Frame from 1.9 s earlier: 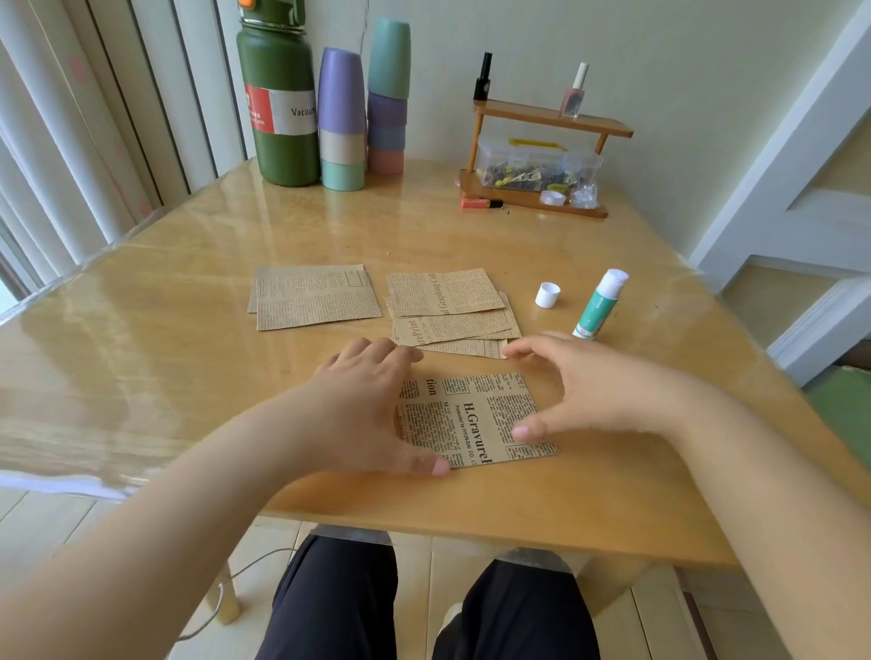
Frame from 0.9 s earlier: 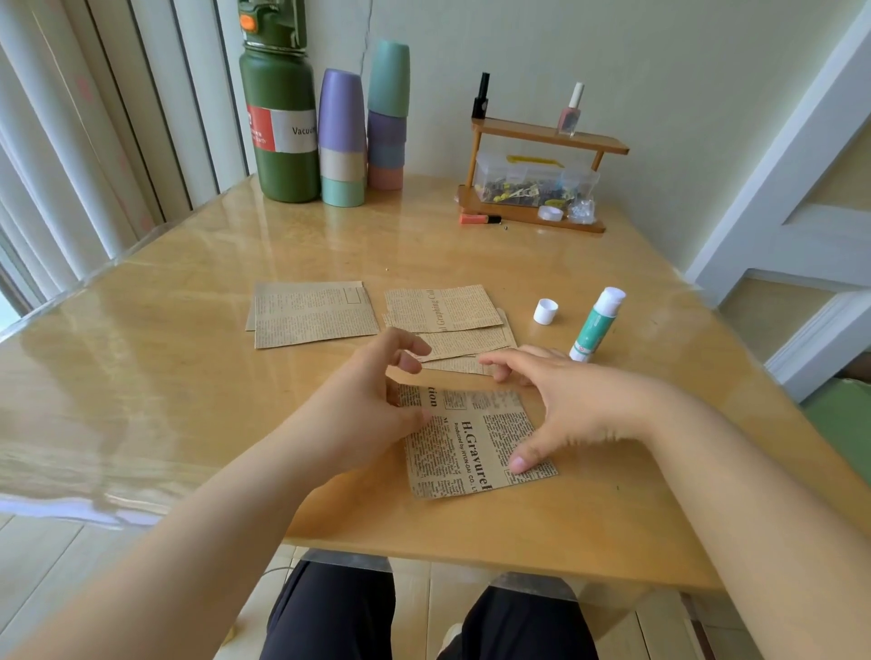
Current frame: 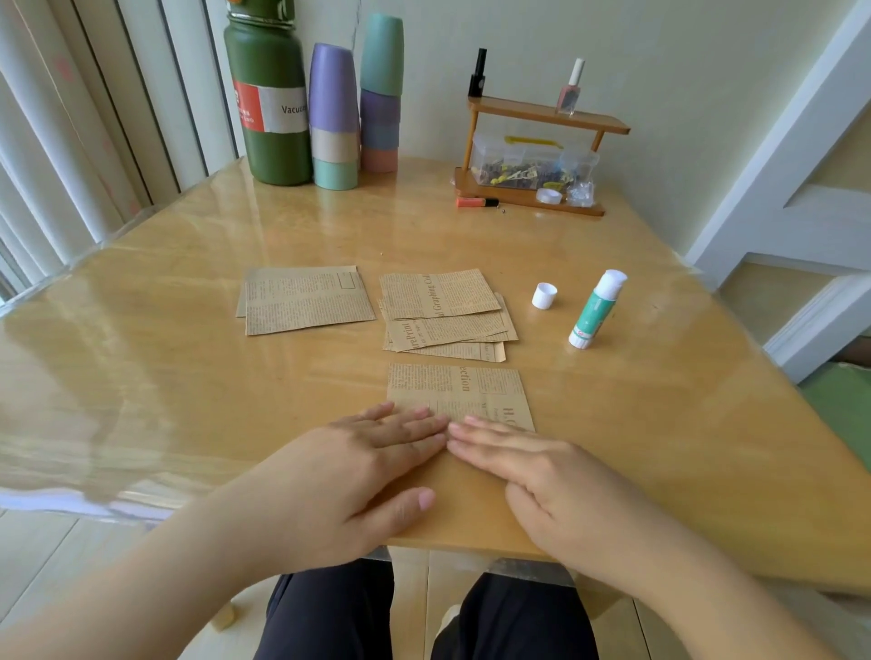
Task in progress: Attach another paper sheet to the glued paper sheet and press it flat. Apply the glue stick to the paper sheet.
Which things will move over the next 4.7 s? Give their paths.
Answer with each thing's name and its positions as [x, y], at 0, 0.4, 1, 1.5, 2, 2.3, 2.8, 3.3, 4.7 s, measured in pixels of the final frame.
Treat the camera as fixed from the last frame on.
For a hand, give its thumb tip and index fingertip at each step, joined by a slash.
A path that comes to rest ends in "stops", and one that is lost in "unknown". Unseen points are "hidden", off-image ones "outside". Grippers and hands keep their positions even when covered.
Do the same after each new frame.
brown paper sheet with black newsprint: [459, 401] [458, 407] [450, 401] [455, 397] [452, 406] [454, 405] [449, 405] [466, 408] [336, 300]
left hand: [435, 485]/[452, 431] [415, 445]/[424, 448] [445, 418]/[446, 342] [452, 399]/[457, 329] [431, 414]/[430, 337] [424, 406]/[425, 330] [443, 419]/[443, 343] [429, 428]/[434, 349] [292, 314]/[288, 304]
right hand: [512, 472]/[436, 436] [537, 453]/[489, 446] [469, 412]/[452, 350] [460, 396]/[455, 336] [471, 411]/[475, 348] [487, 411]/[483, 344] [468, 415]/[461, 349] [514, 386]/[508, 331] [400, 305]/[405, 291]

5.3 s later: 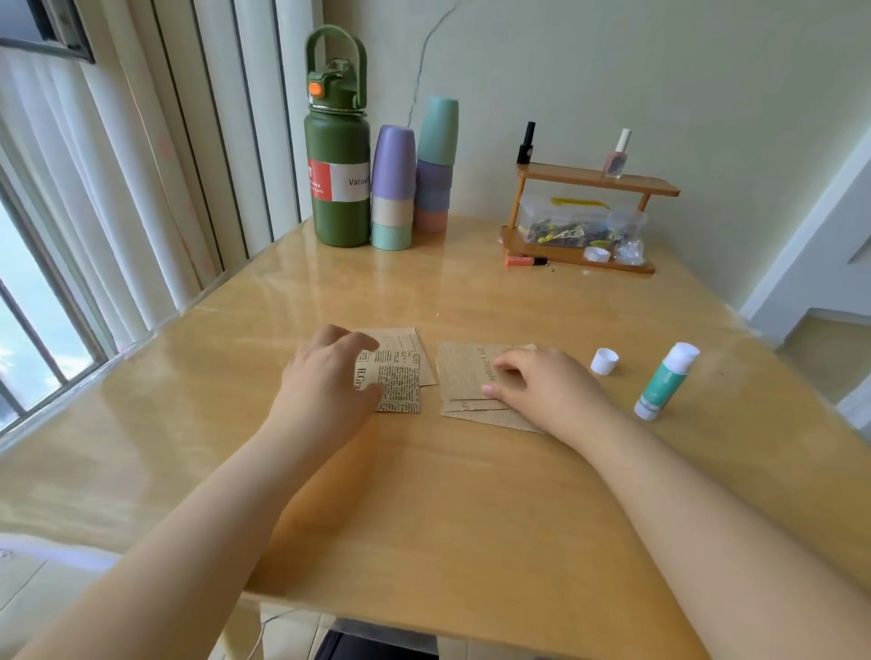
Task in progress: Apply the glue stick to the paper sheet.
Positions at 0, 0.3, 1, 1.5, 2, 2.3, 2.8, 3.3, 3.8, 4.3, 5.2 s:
brown paper sheet with black newsprint: [378, 380] [355, 380] stops
brown paper sheet with red headline: [483, 370] [494, 393] [567, 511] [565, 515] [569, 511] [572, 513] [571, 513] [569, 512] [569, 513] stops
teal and white glue stick: [666, 381] [666, 381] [666, 381] [669, 377] [693, 396] [676, 447] [642, 442] [650, 454] [621, 430] [653, 479] [634, 469]
left hand: [378, 381]/[376, 338] [463, 422]/[474, 388] [531, 523]/[543, 499] [577, 476]/[576, 460] [587, 543]/[590, 489] [583, 544]/[591, 491] [586, 546]/[593, 489] [583, 545]/[597, 487] [585, 548]/[593, 483] [569, 536]/[572, 473] [561, 536]/[567, 469]
right hand: [482, 378]/[495, 358] [502, 404]/[496, 381] [671, 420]/[696, 415] [645, 390]/[649, 383] [699, 418]/[675, 384] [661, 438]/[655, 430] [620, 448]/[628, 450] [628, 462]/[634, 462] [605, 437]/[606, 436] [639, 489]/[635, 490] [619, 477]/[614, 461]

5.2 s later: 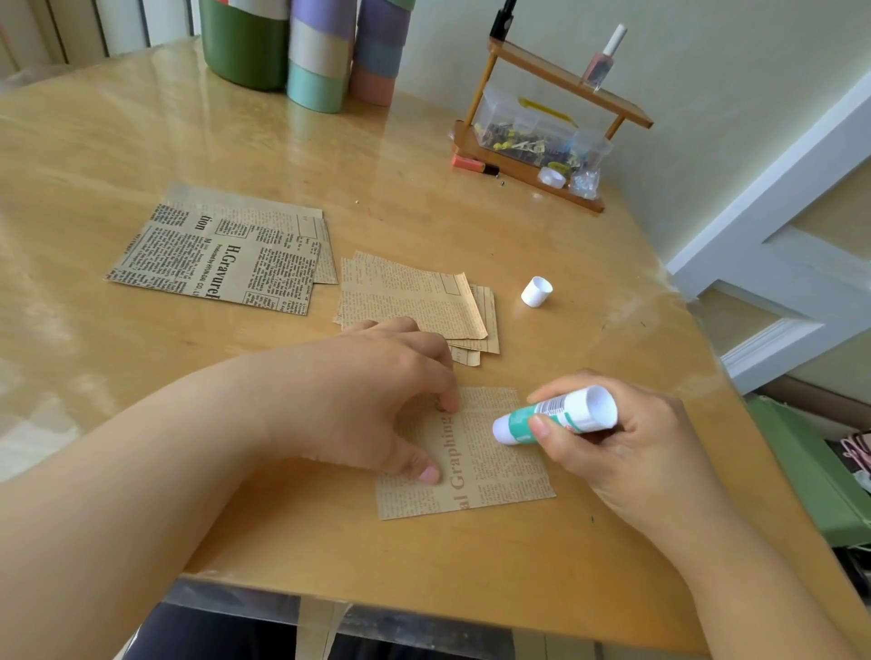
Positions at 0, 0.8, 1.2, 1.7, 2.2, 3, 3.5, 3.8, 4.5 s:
teal and white glue stick: [553, 416] [516, 368] [542, 429] [501, 367] [518, 415] [486, 366] [508, 434] [482, 384] [482, 407]
left hand: [452, 478]/[474, 404] [451, 478]/[458, 404] [449, 461]/[457, 404] [449, 463]/[459, 404] [442, 464]/[445, 401] [367, 493]/[391, 431] [362, 489]/[391, 426] [360, 492]/[388, 433] [361, 489]/[384, 430]
right hand: [532, 423]/[530, 402] [491, 373]/[496, 377] [520, 436]/[517, 428] [470, 372]/[478, 370] [495, 423]/[493, 420] [458, 375]/[466, 378] [482, 443]/[479, 441] [450, 392]/[460, 389] [447, 417]/[457, 410]

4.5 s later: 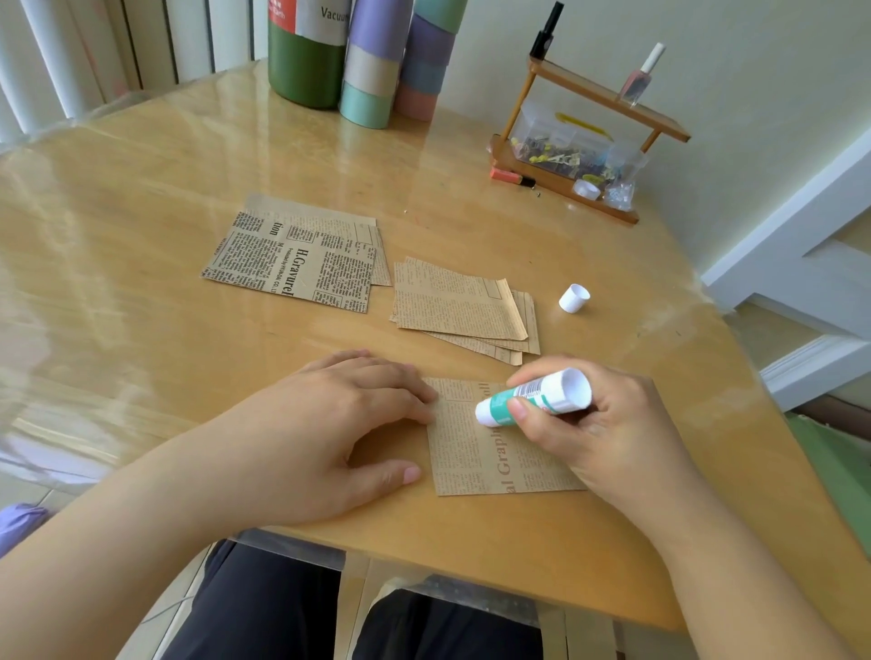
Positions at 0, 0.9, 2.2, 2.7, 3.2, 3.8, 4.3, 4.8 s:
teal and white glue stick: [532, 399] [492, 362] [470, 374] [497, 465] [501, 463] [512, 446] [536, 463] [539, 435]
left hand: [423, 467]/[438, 418] [421, 468]/[436, 418] [416, 450]/[404, 426] [410, 463]/[426, 440] stops
right hand: [500, 406]/[509, 401] [464, 370]/[473, 369] [443, 382]/[450, 382] [468, 476]/[469, 466] [473, 473]/[474, 455] [484, 454]/[485, 437] [507, 477]/[503, 464] [500, 445]/[511, 440]

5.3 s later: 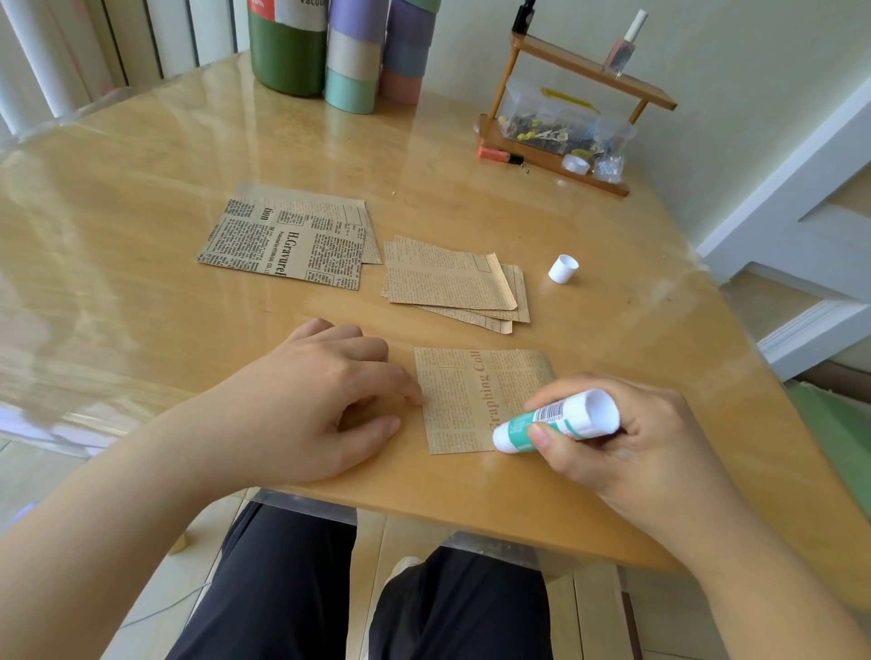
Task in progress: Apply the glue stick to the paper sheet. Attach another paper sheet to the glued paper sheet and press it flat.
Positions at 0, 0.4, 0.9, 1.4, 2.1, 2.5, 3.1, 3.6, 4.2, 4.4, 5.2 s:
brown paper sheet with small printed box: [448, 275] [448, 275] [448, 275] [448, 275] [448, 275] [448, 275] [448, 275] [448, 275] [451, 277] [454, 268] [468, 262]
teal and white glue stick: [554, 422] [550, 376] [578, 421] [587, 387] [613, 423] [611, 383] [707, 408] [668, 336] [604, 300] stops
left hand: [403, 425]/[427, 410] [404, 424]/[424, 408] [405, 422]/[425, 407] [403, 423]/[426, 411] [403, 425]/[423, 413] [403, 422]/[423, 411] [401, 425]/[422, 412] [419, 410]/[428, 402] [413, 305]/[414, 265] [422, 288]/[418, 278] [396, 227]/[419, 228]
right hand: [530, 434]/[524, 429] [526, 381]/[529, 384] [558, 427]/[552, 426] [568, 391]/[568, 391] [603, 426]/[592, 407] [595, 386]/[595, 385] [706, 400]/[689, 390] [694, 338]/[660, 323] [586, 302]/[612, 274] [589, 302]/[612, 277] [599, 315]/[632, 243]

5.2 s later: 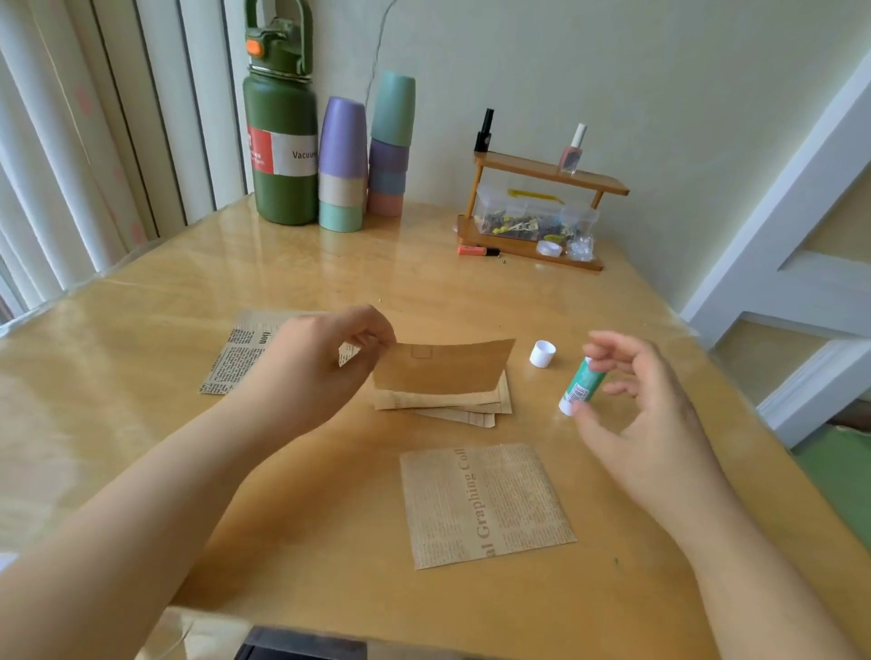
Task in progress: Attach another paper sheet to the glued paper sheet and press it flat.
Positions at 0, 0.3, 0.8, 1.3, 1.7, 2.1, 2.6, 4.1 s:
brown paper sheet with small printed box: [441, 367] [483, 440] [500, 498] [483, 500] [484, 497] [477, 499] stops
left hand: [371, 345]/[390, 346] [408, 396]/[411, 397] [370, 518]/[381, 513] [388, 561]/[384, 565] [389, 562]/[385, 561] [390, 566]/[421, 533] [393, 564]/[421, 542] [394, 562]/[421, 544]
right hand: [569, 405]/[582, 341] [577, 447]/[549, 417] [557, 469]/[556, 475] [535, 469]/[540, 477] [543, 467]/[548, 483] [544, 467]/[549, 482] [540, 463]/[545, 474] [538, 482]/[553, 493]

